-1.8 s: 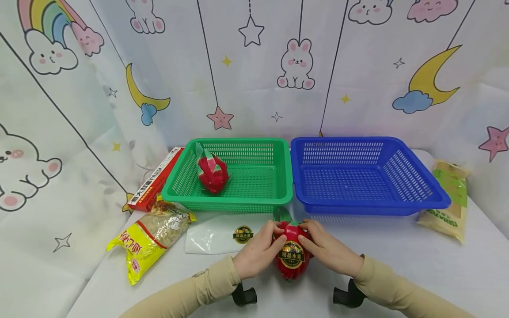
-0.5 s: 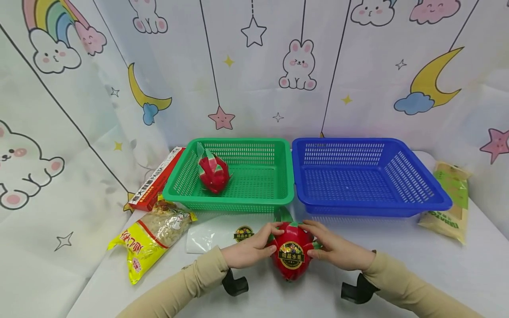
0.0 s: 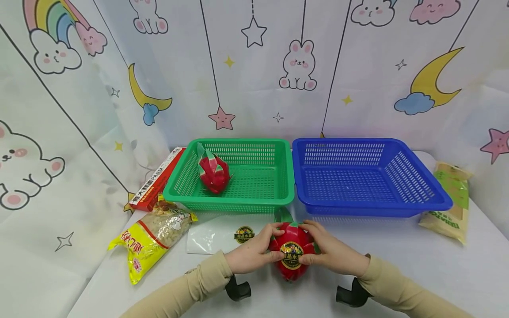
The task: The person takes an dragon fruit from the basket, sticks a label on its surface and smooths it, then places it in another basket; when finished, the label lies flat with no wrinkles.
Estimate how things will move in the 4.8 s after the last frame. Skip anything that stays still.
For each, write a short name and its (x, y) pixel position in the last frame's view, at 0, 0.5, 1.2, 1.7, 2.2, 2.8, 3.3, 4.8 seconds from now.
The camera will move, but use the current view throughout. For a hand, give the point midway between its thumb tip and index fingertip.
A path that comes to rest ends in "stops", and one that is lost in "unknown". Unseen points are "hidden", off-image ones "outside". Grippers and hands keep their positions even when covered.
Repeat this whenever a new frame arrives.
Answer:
red dragon fruit with round label: (292, 253) (292, 253) (293, 252) (296, 252) (298, 252) (301, 254) (314, 261) (337, 254)
left hand: (286, 246) (286, 245) (284, 252) (297, 249) (298, 252) (298, 256) (314, 263) (301, 228)
right hand: (300, 243) (301, 243) (306, 244) (302, 237) (305, 237) (308, 237) (311, 246) (336, 247)

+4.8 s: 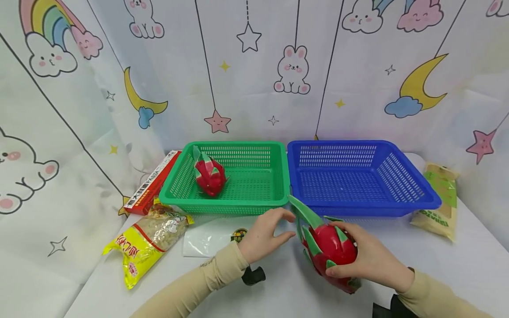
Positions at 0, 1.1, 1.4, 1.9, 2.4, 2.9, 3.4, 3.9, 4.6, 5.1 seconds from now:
red dragon fruit with round label: (332, 253) (333, 230) (335, 219) (337, 194) (329, 185) (327, 172) (325, 166) (323, 164) (323, 170) (320, 175)
left hand: (297, 228) (303, 205) (308, 205) stops
right hand: (331, 246) (334, 225) (338, 213) (343, 187) (335, 174) (334, 161) (330, 153) (326, 152) (323, 161) (319, 168)

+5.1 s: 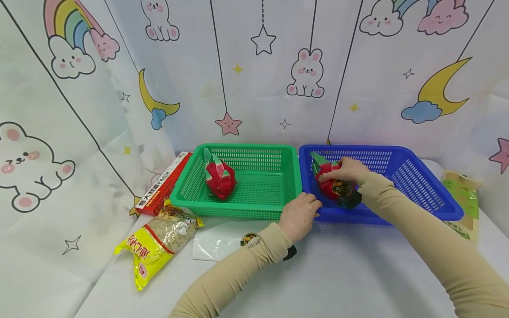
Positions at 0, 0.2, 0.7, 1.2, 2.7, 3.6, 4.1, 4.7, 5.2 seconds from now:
red dragon fruit with round label: (334, 180) (333, 183) (333, 185) (331, 187) (330, 194) (334, 192) stops
right hand: (332, 173) (330, 177) (330, 180) (329, 183) (324, 189) (330, 172) (335, 170) (340, 174) (341, 184)

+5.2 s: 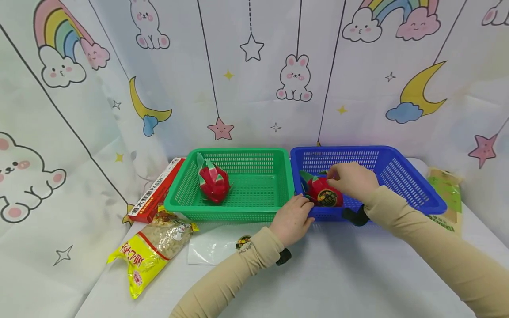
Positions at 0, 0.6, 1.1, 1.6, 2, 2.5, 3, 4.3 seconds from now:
left hand: (316, 212) (317, 213) (313, 215) (294, 207) (283, 201) (277, 197) (274, 196) (263, 177)
right hand: (330, 182) (331, 195) (327, 204) (314, 221) (302, 219) (285, 213) stops

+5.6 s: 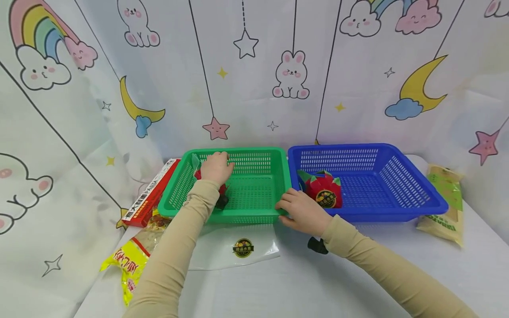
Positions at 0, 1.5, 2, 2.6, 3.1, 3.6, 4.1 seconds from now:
red dragon fruit: (211, 183) (212, 185) (215, 185) (219, 181) (227, 174) (232, 172) (237, 177)
left hand: (232, 161) (218, 175) (222, 177) (227, 172) (234, 165) (240, 163) (244, 166)

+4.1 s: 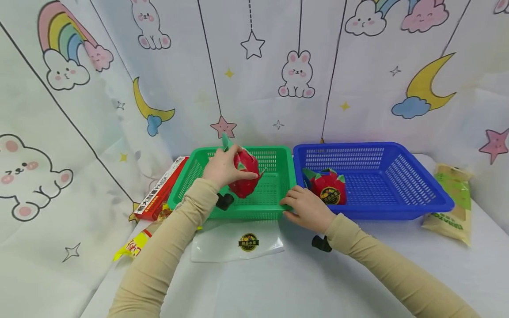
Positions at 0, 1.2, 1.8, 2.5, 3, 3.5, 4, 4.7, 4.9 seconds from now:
red dragon fruit: (243, 172) (253, 198) (259, 221) (274, 246) (292, 266) (302, 275) (307, 275) (306, 247) (305, 245)
left hand: (250, 163) (259, 191) (265, 214) (282, 241) (299, 258) (308, 267) (312, 268) (306, 240) (303, 236)
right hand: (284, 211) (285, 212) (286, 211) (296, 236) (306, 254) (315, 263) (320, 265) (316, 237) (314, 235)

